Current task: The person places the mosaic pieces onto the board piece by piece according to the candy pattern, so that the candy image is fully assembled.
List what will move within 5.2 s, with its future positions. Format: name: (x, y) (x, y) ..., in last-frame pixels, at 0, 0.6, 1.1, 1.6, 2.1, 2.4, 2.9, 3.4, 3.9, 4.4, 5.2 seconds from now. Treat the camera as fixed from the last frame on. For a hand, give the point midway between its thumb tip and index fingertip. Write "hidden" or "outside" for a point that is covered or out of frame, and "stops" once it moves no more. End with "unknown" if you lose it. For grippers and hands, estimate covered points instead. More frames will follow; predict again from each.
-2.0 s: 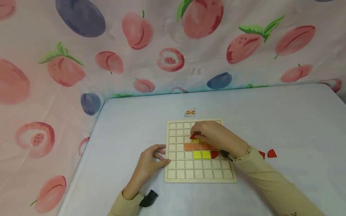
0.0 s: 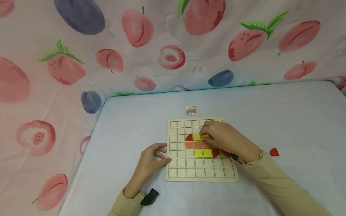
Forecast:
red quarter-circle tile: (251, 150) (251, 150) (251, 150) (251, 150) (252, 150) (250, 149) (240, 143) (225, 144) (212, 142) (200, 146) (191, 151)
right hand: (204, 139) (222, 142) (238, 144) (248, 153) (250, 154) (249, 154) (238, 147) (225, 147) (213, 145) (202, 148) (192, 154)

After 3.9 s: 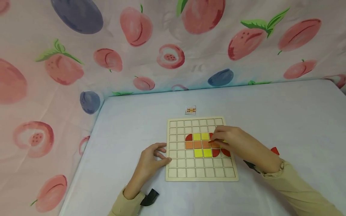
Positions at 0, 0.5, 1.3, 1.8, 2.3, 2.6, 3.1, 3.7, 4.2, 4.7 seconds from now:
red quarter-circle tile: (212, 142) (200, 146) (191, 151) stops
right hand: (213, 145) (202, 148) (192, 154) (191, 157) (192, 158) (192, 157) (193, 156) (204, 153) (215, 152) (229, 153)

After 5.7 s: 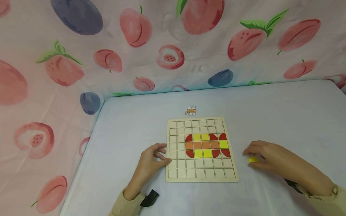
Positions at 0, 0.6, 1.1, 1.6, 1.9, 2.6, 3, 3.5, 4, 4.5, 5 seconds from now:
yellow square tile: (253, 160) (254, 161) (253, 160) (250, 156) (246, 155) (238, 150) (229, 147) (223, 147) (214, 147) (198, 148) (189, 146)
right hand: (247, 163) (252, 165) (252, 163) (247, 160) (244, 157) (237, 151) (228, 149) (222, 149) (213, 149) (198, 147) (189, 146)

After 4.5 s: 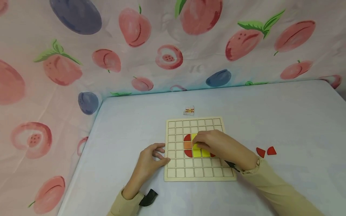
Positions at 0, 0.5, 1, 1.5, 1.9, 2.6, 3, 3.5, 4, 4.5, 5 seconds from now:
yellow square tile: (196, 147) (187, 146) (180, 146) stops
right hand: (196, 147) (187, 145) (180, 145) (177, 144) (179, 144) (193, 144) (205, 144) (219, 144) (235, 145) (248, 149) (257, 154)

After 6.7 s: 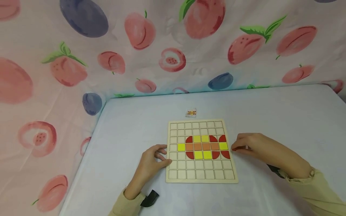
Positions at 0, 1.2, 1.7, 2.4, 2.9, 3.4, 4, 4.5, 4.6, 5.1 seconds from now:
red quarter-circle tile: (236, 149) (206, 142) (196, 139) (185, 140) (182, 140) stops
right hand: (234, 154) (206, 144) (195, 141) (186, 142) (179, 140) (179, 139) (180, 140) (186, 140) (188, 139) (200, 138)

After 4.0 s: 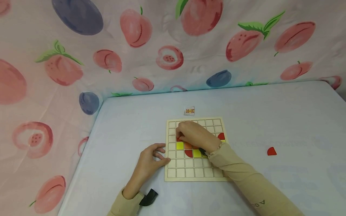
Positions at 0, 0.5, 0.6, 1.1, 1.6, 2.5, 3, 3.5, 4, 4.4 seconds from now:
right hand: (179, 139) (184, 138) (186, 138) (199, 137) (214, 138) (240, 142) (255, 148) (266, 153) (269, 153) (266, 153)

